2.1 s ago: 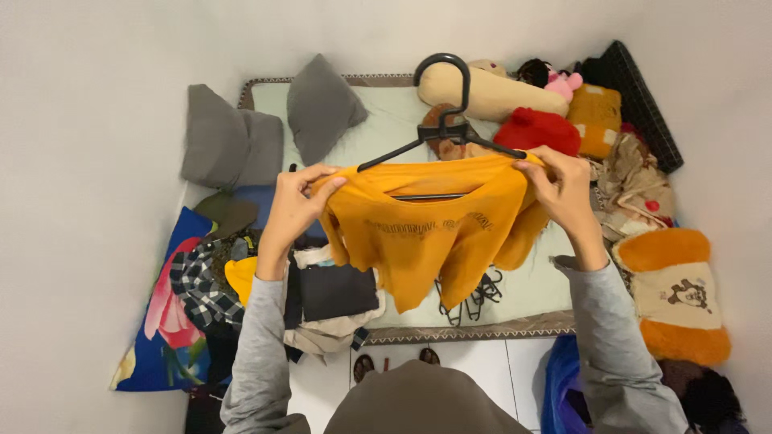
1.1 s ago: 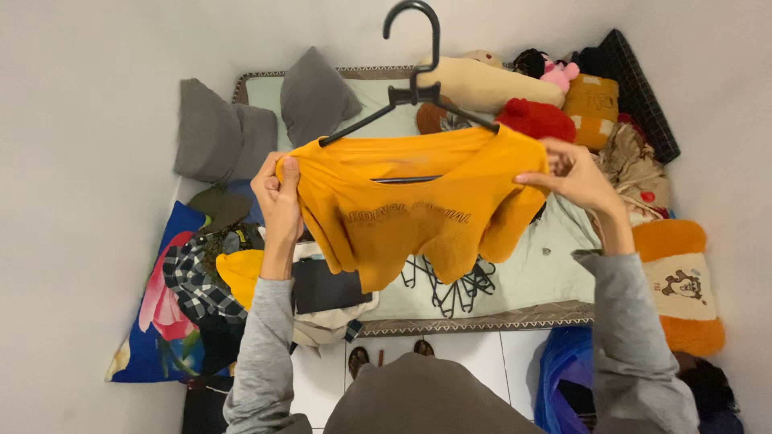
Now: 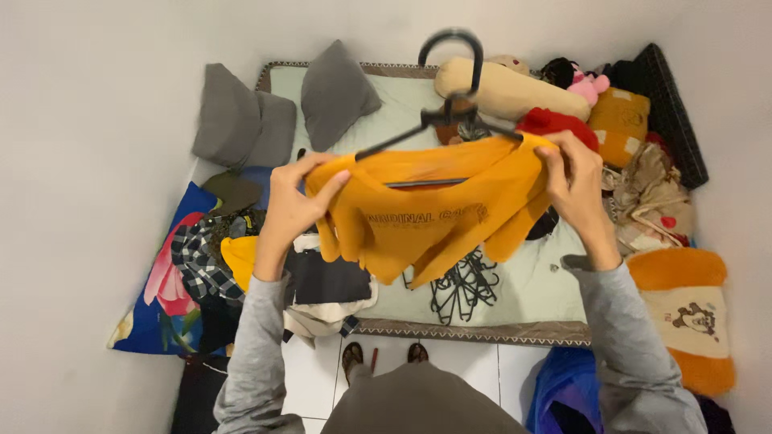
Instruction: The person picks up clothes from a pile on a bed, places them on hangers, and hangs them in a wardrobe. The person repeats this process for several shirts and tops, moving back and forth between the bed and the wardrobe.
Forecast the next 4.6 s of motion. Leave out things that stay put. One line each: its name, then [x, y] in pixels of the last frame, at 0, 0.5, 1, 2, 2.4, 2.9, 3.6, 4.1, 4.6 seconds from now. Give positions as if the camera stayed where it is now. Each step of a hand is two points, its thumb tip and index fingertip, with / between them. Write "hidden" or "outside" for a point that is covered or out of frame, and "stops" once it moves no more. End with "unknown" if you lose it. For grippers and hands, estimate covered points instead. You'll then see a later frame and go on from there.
mustard yellow T-shirt: [428, 211] [393, 236] [316, 311] outside outside outside outside hidden hidden
black plastic hanger: [446, 121] [368, 191] [267, 313] outside outside outside hidden hidden hidden
left hand: [340, 173]/[336, 164] [294, 237]/[292, 233] [228, 392]/[222, 389] outside outside outside unknown
right hand: [543, 148]/[539, 147] [459, 188]/[462, 185] [340, 266]/[335, 256] outside outside outside unknown

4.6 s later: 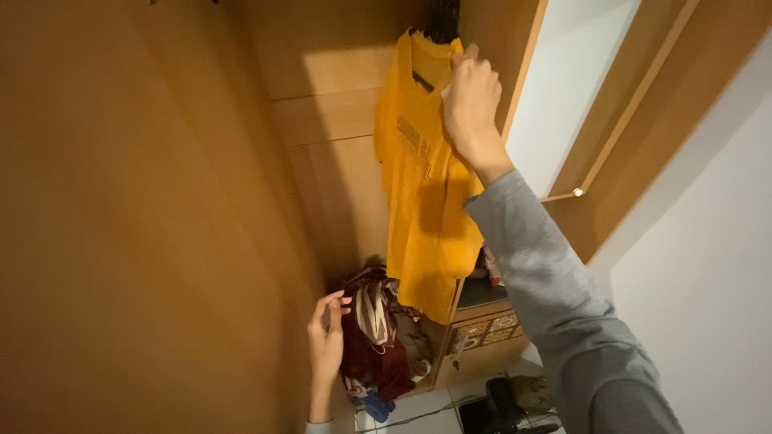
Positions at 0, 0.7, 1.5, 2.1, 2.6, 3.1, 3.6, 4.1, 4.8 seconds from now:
mustard yellow T-shirt: [428, 181] [428, 192] [417, 196] hidden hidden hidden hidden hidden hidden
left hand: [334, 299]/[342, 293] [341, 305]/[349, 300] outside outside unknown
right hand: [456, 71]/[466, 63] [450, 105]/[476, 85] outside outside unknown

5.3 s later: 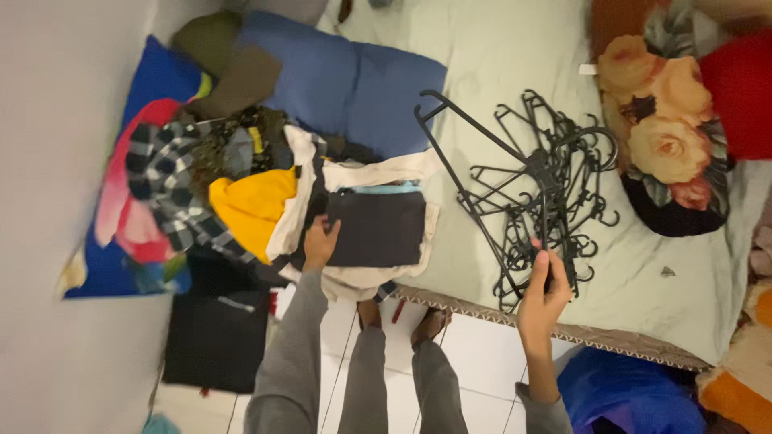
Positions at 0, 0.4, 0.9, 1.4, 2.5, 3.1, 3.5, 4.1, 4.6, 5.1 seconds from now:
dark gray top: [374, 229] [375, 224] [399, 245] [608, 294] outside [691, 411] [554, 424] [569, 372] [580, 347] [511, 305]
black plastic hanger: [519, 181] [541, 198] [581, 274] hidden [594, 374] outside [683, 270] outside [746, 392] outside
left hand: [337, 224]/[322, 217] [340, 227]/[331, 223] [400, 248]/[382, 249] outside [617, 426]/[622, 368] outside [623, 432]/outside [473, 291]/[506, 295] [497, 296]/[552, 243] [506, 299]/[571, 249]
right hand: [542, 256]/[534, 243] [559, 276]/[552, 263] [576, 324]/[577, 317] [702, 313]/[624, 250] outside outside [618, 380]/[637, 369] [727, 389]/[759, 383] outside outside

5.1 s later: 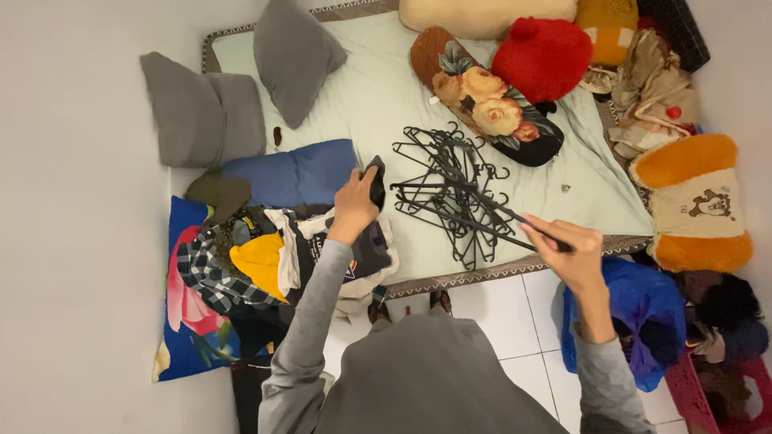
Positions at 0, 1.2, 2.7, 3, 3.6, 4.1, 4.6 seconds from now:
dark gray top: [372, 205] [368, 215] [389, 211] [382, 215] [368, 219] [352, 219] [351, 225]
black plastic hanger: [470, 205] [384, 167] [334, 200] [333, 205] [308, 189] [312, 185] [332, 176]
left hand: [368, 204]/[374, 167] [370, 171]/[364, 167] [332, 205]/[330, 201] [332, 210]/[327, 206] [299, 197]/[297, 203] [296, 195]/[293, 196] [314, 201]/[298, 180]
right hand: [522, 226]/[524, 212] [468, 168]/[484, 154] [443, 155]/[456, 153] [456, 143]/[463, 139] [469, 168]/[468, 161] [430, 180]/[428, 160] [425, 173]/[422, 165]

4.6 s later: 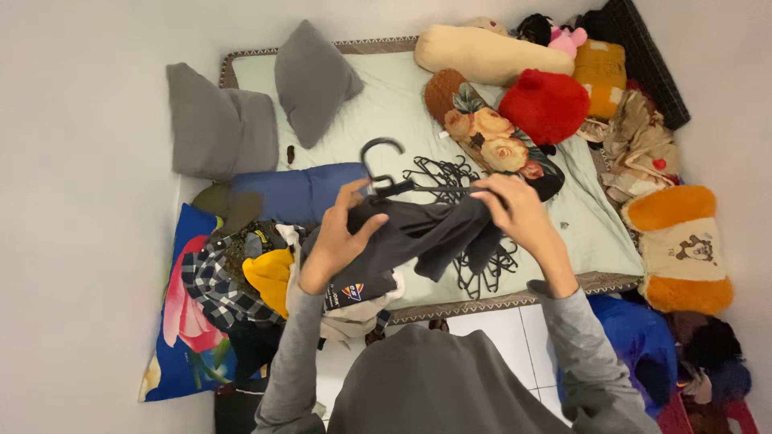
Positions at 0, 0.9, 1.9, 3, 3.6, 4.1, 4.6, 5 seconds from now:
dark gray top: [410, 239] [424, 241] [447, 230] [434, 235] [449, 232] stops
black plastic hanger: [396, 190] [443, 191] [406, 180] [445, 172] [453, 176] [481, 170] [465, 171] [446, 164]
left hand: [379, 213]/[366, 191] [338, 210]/[351, 214] [358, 205]/[353, 202] [346, 203]/[347, 198] [381, 198]/[375, 192] [370, 198]/[366, 195] [372, 196]/[368, 194] [350, 186]/[351, 183]
right hand: [482, 195]/[480, 187] [527, 206]/[526, 203] [547, 217]/[555, 197] [543, 190]/[544, 192] [531, 195]/[534, 186] [543, 187]/[544, 183] [539, 189]/[541, 186] [549, 200]/[551, 189]

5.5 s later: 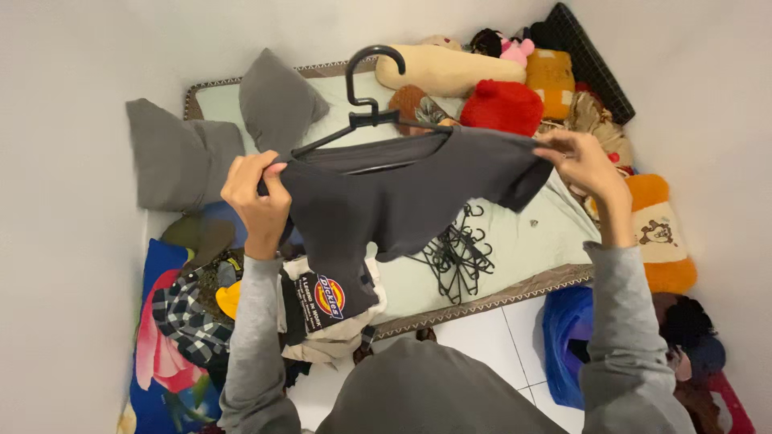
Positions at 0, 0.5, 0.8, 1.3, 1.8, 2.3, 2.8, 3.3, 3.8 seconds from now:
dark gray top: [398, 193] [397, 182] [388, 184] [419, 197] [387, 215] [378, 226] [363, 230] [418, 277] outside
black plastic hanger: [374, 123] [373, 112] [396, 109] [453, 89] [444, 133] [390, 155] [377, 211] [392, 237] outside
left hand: [275, 163]/[276, 161] [281, 155]/[277, 155] [304, 152]/[298, 152] [305, 183]/[298, 174] [252, 232]/[254, 232] [313, 252]/[313, 253] [417, 232]/[400, 237] [393, 306]/[383, 299] outside
right hand: [538, 155]/[538, 147] [560, 139]/[569, 119] [473, 126]/[474, 109] [525, 109]/[522, 107] [517, 156]/[512, 149] [457, 189]/[459, 185] [421, 259]/[418, 235] [412, 217]/[397, 200] [336, 350]/[327, 347]

